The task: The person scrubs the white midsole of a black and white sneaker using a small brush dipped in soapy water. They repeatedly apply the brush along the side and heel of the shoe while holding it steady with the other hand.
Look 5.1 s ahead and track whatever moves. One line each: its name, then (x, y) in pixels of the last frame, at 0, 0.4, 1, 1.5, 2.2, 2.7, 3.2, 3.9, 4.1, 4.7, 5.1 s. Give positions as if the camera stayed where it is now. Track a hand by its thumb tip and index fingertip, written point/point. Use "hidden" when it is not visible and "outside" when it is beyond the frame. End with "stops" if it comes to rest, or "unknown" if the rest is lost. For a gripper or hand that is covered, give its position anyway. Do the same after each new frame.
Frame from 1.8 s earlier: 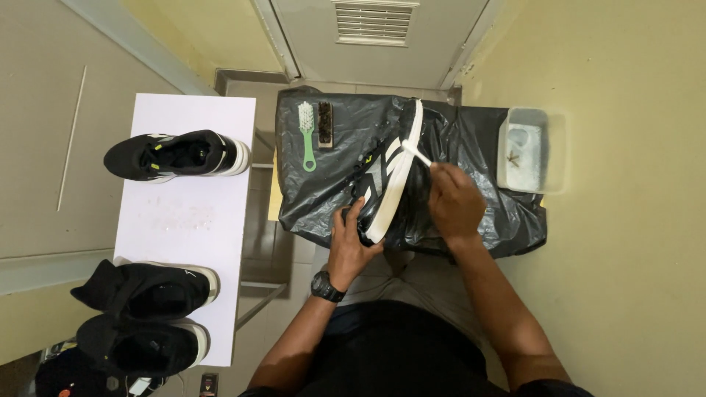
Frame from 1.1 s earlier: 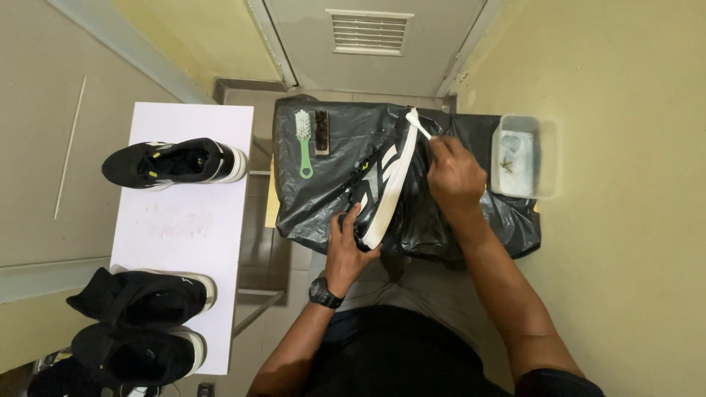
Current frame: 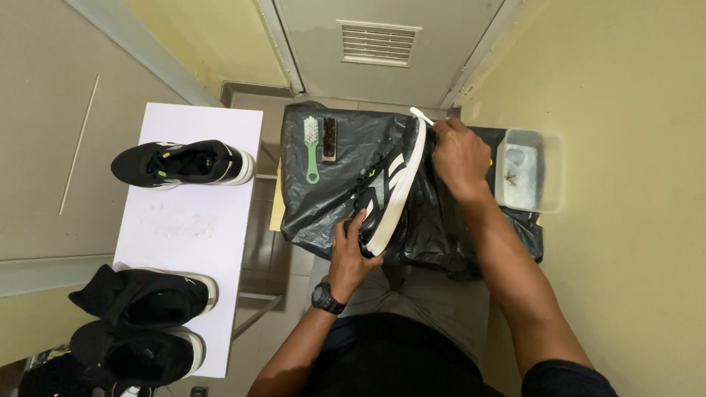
white and yellow toothbrush: (431, 122) (433, 157) (424, 188) (441, 129) (416, 208) (417, 206) (436, 151) (399, 232) (410, 206) (433, 154) (413, 206)
right hand: (444, 136)/(435, 134) (443, 170)/(439, 167) (438, 201)/(432, 197) (448, 141)/(444, 137) (430, 225)/(421, 215) (432, 221)/(423, 213) (446, 165)/(441, 160) (415, 247)/(407, 240) (426, 220)/(417, 215) (444, 167)/(440, 163) (426, 220)/(419, 215)

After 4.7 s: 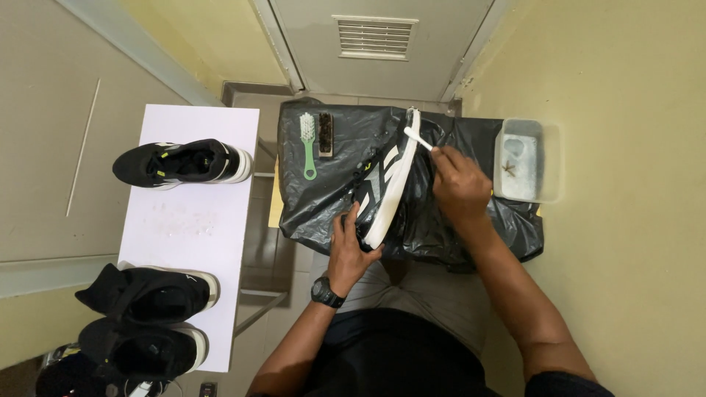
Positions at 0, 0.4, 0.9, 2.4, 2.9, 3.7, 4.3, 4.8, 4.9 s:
white and yellow toothbrush: (427, 146) (409, 199) (390, 244) (403, 217) (428, 147) (428, 158) (416, 183) (428, 120) (427, 115)
left hand: (380, 247)/(355, 201) (381, 246)/(356, 201) (381, 247)/(357, 201) (393, 236)/(376, 199) (390, 240)/(393, 201) (394, 195)/(372, 184) (395, 199)/(375, 187) (396, 203)/(380, 185) (395, 205)/(381, 186)
right hand: (439, 159)/(435, 155) (422, 213)/(415, 208) (409, 257)/(401, 256) (421, 228)/(412, 223) (438, 160)/(433, 158) (443, 174)/(435, 169) (430, 199)/(422, 192) (440, 131)/(433, 128) (441, 126)/(433, 126)

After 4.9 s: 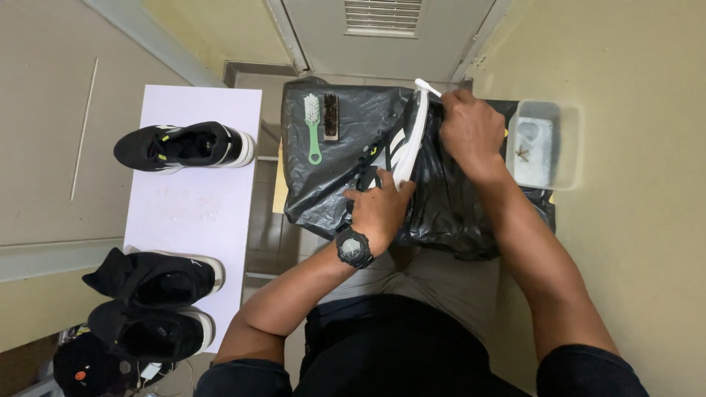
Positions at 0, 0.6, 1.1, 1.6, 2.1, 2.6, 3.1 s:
black and white sneaker: (396, 157) (395, 158) (397, 158) (398, 158) (400, 157) (395, 161) (428, 160)
white and yellow toothbrush: (439, 95) (422, 150) (423, 100) (418, 117) (429, 171) (506, 176) (540, 142)
left hand: (403, 190)/(389, 170) (403, 198)/(394, 172) (402, 204)/(398, 173) (402, 214)/(403, 178) (400, 222)/(391, 177) (389, 174)/(364, 148) (400, 189)/(407, 163)
right hand: (454, 107)/(445, 107) (443, 160)/(431, 159) (436, 104)/(437, 113) (430, 131)/(431, 134) (443, 183)/(436, 179) (516, 210)/(513, 191) (552, 162)/(545, 151)

